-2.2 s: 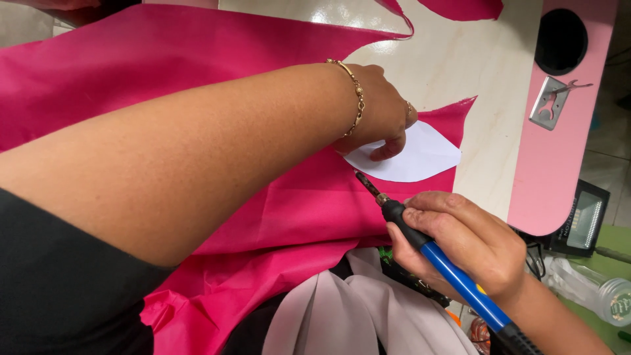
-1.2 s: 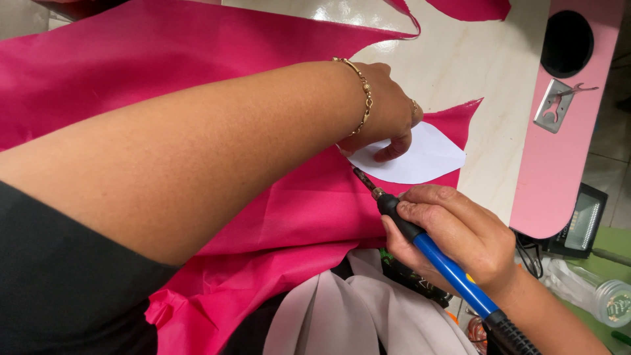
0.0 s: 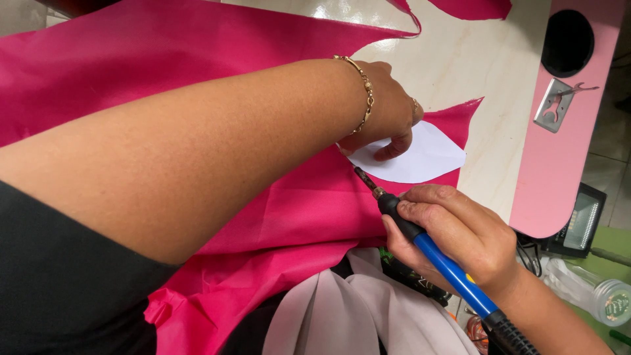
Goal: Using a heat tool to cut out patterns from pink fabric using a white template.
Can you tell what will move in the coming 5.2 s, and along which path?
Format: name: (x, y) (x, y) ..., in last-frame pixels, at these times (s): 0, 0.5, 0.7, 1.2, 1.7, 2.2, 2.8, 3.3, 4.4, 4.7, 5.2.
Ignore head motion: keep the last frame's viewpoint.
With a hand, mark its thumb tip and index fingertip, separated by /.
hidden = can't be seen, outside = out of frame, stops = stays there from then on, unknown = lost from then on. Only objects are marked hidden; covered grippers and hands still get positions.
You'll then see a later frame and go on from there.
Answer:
blue soldering iron: (427, 246) (429, 247) (429, 247) (431, 245) (434, 247) (437, 247) (440, 246) (447, 248) (457, 251) (459, 251) (464, 252)
left hand: (338, 142)/(368, 159) (340, 139)/(368, 159) (340, 141)/(368, 158) (354, 145)/(365, 157) (352, 142)/(364, 159) (353, 139)/(363, 157) (348, 145)/(366, 159) (352, 141)/(365, 159) (350, 143)/(380, 164) stops
right hand: (384, 214)/(402, 210) (387, 215)/(404, 214) (387, 215)/(405, 214) (389, 215)/(406, 213) (391, 216)/(408, 215) (392, 216)/(410, 214) (395, 217)/(413, 215) (402, 221)/(420, 217) (410, 223)/(431, 220) (413, 222)/(433, 221) (418, 223)/(437, 221)

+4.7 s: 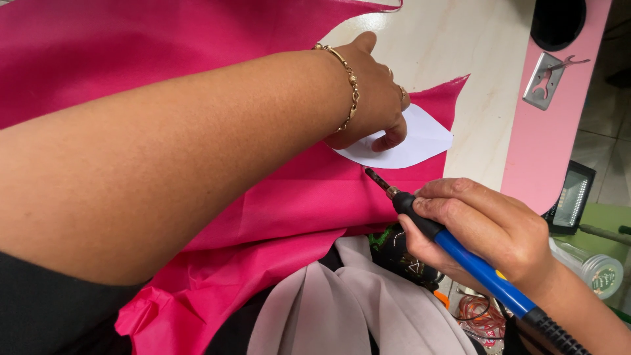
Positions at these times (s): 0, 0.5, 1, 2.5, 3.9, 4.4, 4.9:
blue soldering iron: (449, 243) (454, 242) (458, 244) (476, 247) (488, 249) (495, 249) (502, 246)
left hand: (333, 128)/(367, 150) (334, 128)/(365, 151) (327, 136)/(366, 151) (328, 130)/(361, 151) (321, 135)/(371, 156) (323, 132)/(375, 158) (322, 137)/(374, 160)
right hand: (399, 213)/(421, 210) (405, 214)/(425, 211) (408, 218)/(430, 213) (424, 220)/(446, 216) (436, 222)/(458, 218) (442, 222)/(466, 218) (450, 220)/(472, 216)

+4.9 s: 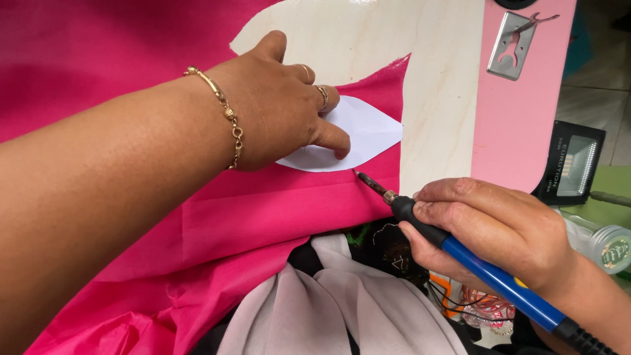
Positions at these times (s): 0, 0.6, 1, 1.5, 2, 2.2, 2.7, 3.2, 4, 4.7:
blue soldering iron: (457, 248) (466, 245) (473, 241) (468, 245) (465, 242) (467, 242) (476, 235) (482, 231) (496, 223) (503, 221)
left hand: (271, 140)/(333, 156) (280, 144)/(344, 158) (280, 140)/(344, 159) (286, 144)/(348, 158) (290, 146)/(349, 158) (287, 147)/(349, 158) (286, 144)/(348, 159) (290, 147)/(346, 160) (279, 146)/(347, 158) (287, 146)/(334, 166)
right hand: (402, 221)/(426, 215) (411, 219)/(435, 212) (417, 217)/(439, 211) (412, 222)/(433, 210) (408, 220)/(430, 208) (411, 217)/(432, 207) (416, 213)/(440, 205) (422, 209)/(446, 200) (431, 203)/(458, 193) (433, 198)/(460, 190)

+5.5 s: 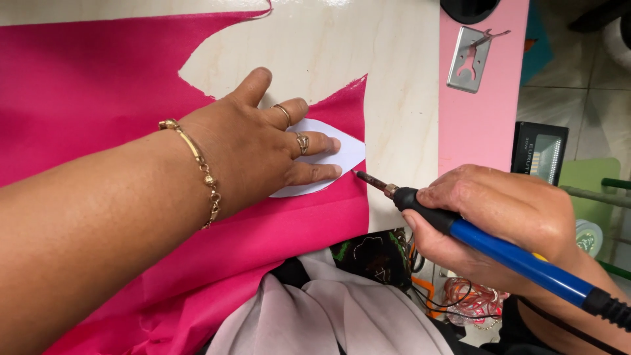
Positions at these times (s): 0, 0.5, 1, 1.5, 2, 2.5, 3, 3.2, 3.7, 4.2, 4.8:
blue soldering iron: (469, 232) (472, 229) (478, 224) (484, 218) (489, 214) (582, 250) (536, 197) (549, 180) (434, 89) (419, 88) (404, 97)
white petal-shaped paper template: (313, 158) (313, 158) (313, 158) (313, 158) (313, 158) (313, 158) (323, 148) (317, 143) (292, 142) stops
large pink fabric sheet: (161, 254) (161, 254) (161, 254) (161, 254) (161, 254) (161, 254) (106, 189) (99, 212) (47, 286) (71, 207) (111, 150)
left hand: (257, 183)/(335, 177) (254, 178)/(335, 176) (254, 180)/(334, 175) (241, 178)/(334, 173) (244, 178)/(334, 172) (251, 172)/(336, 170) (277, 168)/(336, 157) (300, 193)/(329, 151) (333, 223)/(332, 153) (351, 218)/(343, 140) (358, 225)/(346, 130)
right hand: (401, 210)/(425, 206) (407, 204)/(428, 204) (415, 200)/(433, 199) (420, 195)/(442, 195) (426, 190)/(446, 191) (508, 211)/(545, 237) (497, 162)/(515, 159) (500, 140)/(530, 129) (386, 74)/(418, 29) (371, 74)/(396, 28) (372, 79)/(384, 43)

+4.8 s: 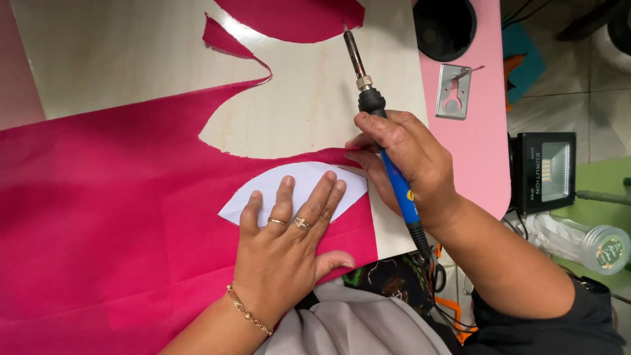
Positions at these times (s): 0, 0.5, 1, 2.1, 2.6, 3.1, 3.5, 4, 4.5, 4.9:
blue soldering iron: (385, 158) (373, 149) (354, 140) (336, 122) (294, 98) (362, 193) (359, 207) (325, 220) (322, 216) (323, 215)
white petal-shaped paper template: (294, 195) (294, 195) (294, 195) (294, 195) (294, 195) (294, 195) (284, 199) (274, 209) stops
large pink fabric sheet: (148, 242) (149, 239) (144, 240) (136, 239) (101, 252) (68, 278) (77, 303) (64, 323) (60, 321) (61, 311)
left hand: (361, 269)/(341, 184) (362, 266)/(341, 185) (361, 272)/(336, 187) (358, 273)/(334, 189) (353, 274)/(330, 194) (351, 268)/(332, 194) (327, 255)/(319, 203) (260, 244)/(261, 223) (229, 189)/(245, 164) (248, 165)/(246, 165)
right hand: (357, 142)/(361, 120) (340, 140)/(343, 114) (328, 137)/(321, 110) (325, 96)/(298, 85) (262, 70)/(247, 62) (306, 188)/(330, 165) (321, 201)/(332, 175) (288, 224)/(301, 195) (294, 215)/(299, 193) (294, 213)/(299, 194)

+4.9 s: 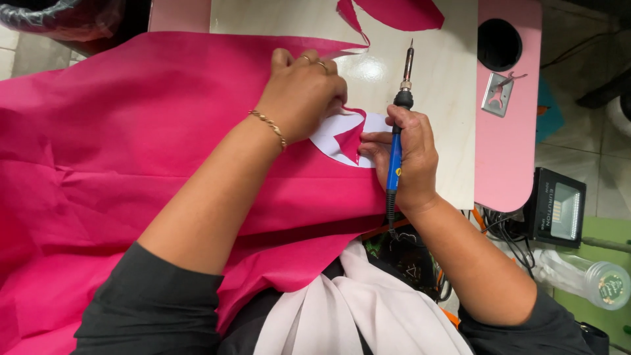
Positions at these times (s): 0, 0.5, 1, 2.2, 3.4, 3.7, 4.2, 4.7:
blue soldering iron: (397, 138) (396, 139) (394, 139) (393, 138) (453, 124) (453, 129) (482, 120) (564, 95)
white petal-shaped paper template: (351, 136) (350, 138) (350, 137) (354, 137) (367, 138) (374, 138) (388, 140) (461, 93)
large pink fabric sheet: (173, 170) (149, 172) (162, 175) (183, 168) (216, 166) (213, 167) (225, 136) (225, 136)
pink fabric petal: hidden hidden hidden hidden hidden hidden (414, 120) (397, 99)
left hand: (338, 102)/(336, 102) (274, 129)/(292, 131) (301, 145)/(302, 125) (336, 164)/(319, 162) (351, 186)/(347, 159) (353, 156)/(348, 125) (375, 127)/(377, 113) (402, 98)/(413, 71)
right hand: (370, 139)/(389, 111) (366, 140)/(387, 113) (369, 138)/(385, 112) (367, 138)/(382, 112) (420, 131)/(454, 95) (415, 138)/(457, 100) (433, 129)/(480, 93) (497, 88)/(573, 60)

